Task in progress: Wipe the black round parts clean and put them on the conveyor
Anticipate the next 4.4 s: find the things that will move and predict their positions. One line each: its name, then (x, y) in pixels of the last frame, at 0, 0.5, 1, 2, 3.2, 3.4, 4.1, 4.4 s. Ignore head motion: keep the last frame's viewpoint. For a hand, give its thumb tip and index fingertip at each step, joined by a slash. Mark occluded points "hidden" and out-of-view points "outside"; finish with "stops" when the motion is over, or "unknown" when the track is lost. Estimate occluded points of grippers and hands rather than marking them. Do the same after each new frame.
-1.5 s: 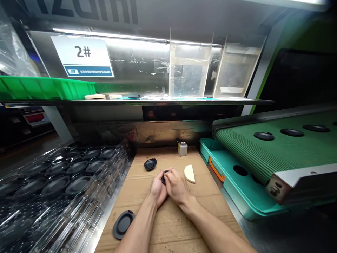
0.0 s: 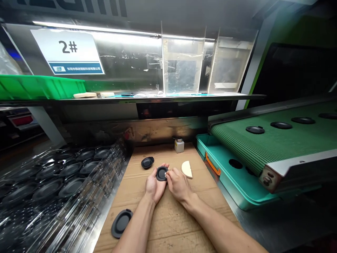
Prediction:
white cloth rag: (166, 174) (166, 173) (166, 172) hidden hidden (168, 168) (166, 198) (168, 194)
left hand: (158, 168)/(164, 165) (164, 169)/(168, 167) stops

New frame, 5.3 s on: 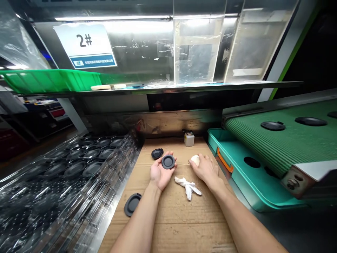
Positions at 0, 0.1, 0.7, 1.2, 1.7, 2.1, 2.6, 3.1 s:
black round plastic lid: (168, 162) (168, 162) (172, 164) (179, 164) (180, 166) (182, 167) (177, 170) (152, 158)
cream half-round sponge: (195, 160) (195, 162) (188, 156) (192, 159) (192, 159) (192, 159) stops
left hand: (164, 158)/(168, 152) (164, 158)/(168, 152) (168, 159)/(172, 155) (188, 168)/(173, 149) (189, 169)/(172, 148) (190, 168)/(181, 154) (175, 167)/(177, 167) (154, 159)/(152, 155)
right hand: (193, 160)/(198, 160) (192, 163)/(197, 161) (187, 163)/(186, 157) (191, 162)/(192, 158) stops

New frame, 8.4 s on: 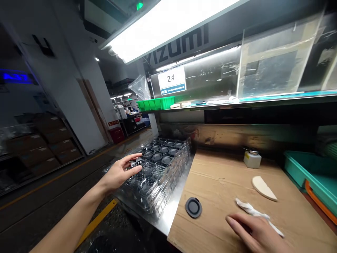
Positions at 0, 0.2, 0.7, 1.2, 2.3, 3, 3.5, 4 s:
black round plastic lid: (135, 162) (123, 163) (125, 155) (138, 156) hidden hidden hidden hidden
black round plastic lid: (193, 207) (193, 207) (193, 207) (193, 207) (193, 207) (201, 194) (197, 191) (197, 191)
white cloth rag: (255, 213) (255, 213) (255, 213) (255, 213) (255, 213) (256, 196) hidden hidden
left hand: (141, 167)/(141, 155) (131, 164)/(131, 155) (131, 158)/(131, 151) (141, 161)/(140, 153) (179, 194)/(184, 184) (207, 198)/(205, 186) (278, 183)/(274, 166) outside
right hand: (226, 217)/(224, 223) (211, 197)/(212, 204) (214, 199)/(212, 203) (215, 199)/(213, 204) (216, 198)/(215, 204) (267, 209)/(256, 200) (252, 193)/(250, 193) (255, 194)/(252, 194)

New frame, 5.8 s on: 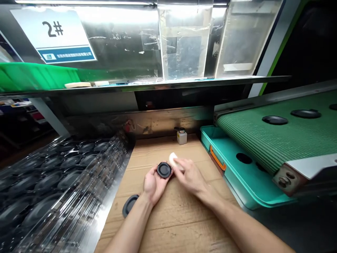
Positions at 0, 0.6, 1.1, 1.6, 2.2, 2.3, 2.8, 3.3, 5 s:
cream half-round sponge: (173, 160) (170, 160) (173, 159) (174, 157) (174, 171) (173, 174) (177, 169) (170, 166) hidden
right hand: (176, 168)/(173, 160) (167, 175)/(164, 168) (171, 176)/(166, 168) (174, 171)/(169, 162) (172, 173)/(171, 168) (172, 174)/(170, 169) (174, 168)/(173, 168) (170, 167)/(171, 164) unknown

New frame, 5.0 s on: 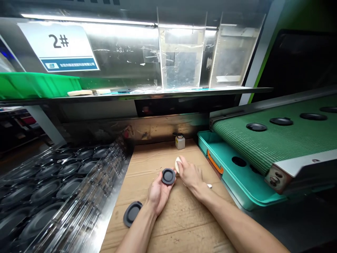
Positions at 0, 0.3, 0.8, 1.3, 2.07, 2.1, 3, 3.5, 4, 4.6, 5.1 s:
cream half-round sponge: hidden (180, 167) (175, 185) (176, 179) (179, 181) (179, 182) (182, 164) (189, 163) (176, 186) (179, 187) (181, 166)
left hand: (164, 171)/(170, 167) (164, 170)/(170, 168) (168, 170)/(172, 167) (168, 170)/(173, 167) (168, 171)/(173, 168) (167, 171)/(173, 168) (165, 171)/(172, 169) (164, 169)/(171, 166) (170, 170)/(176, 171) (172, 171)/(178, 171) (167, 171)/(175, 172)

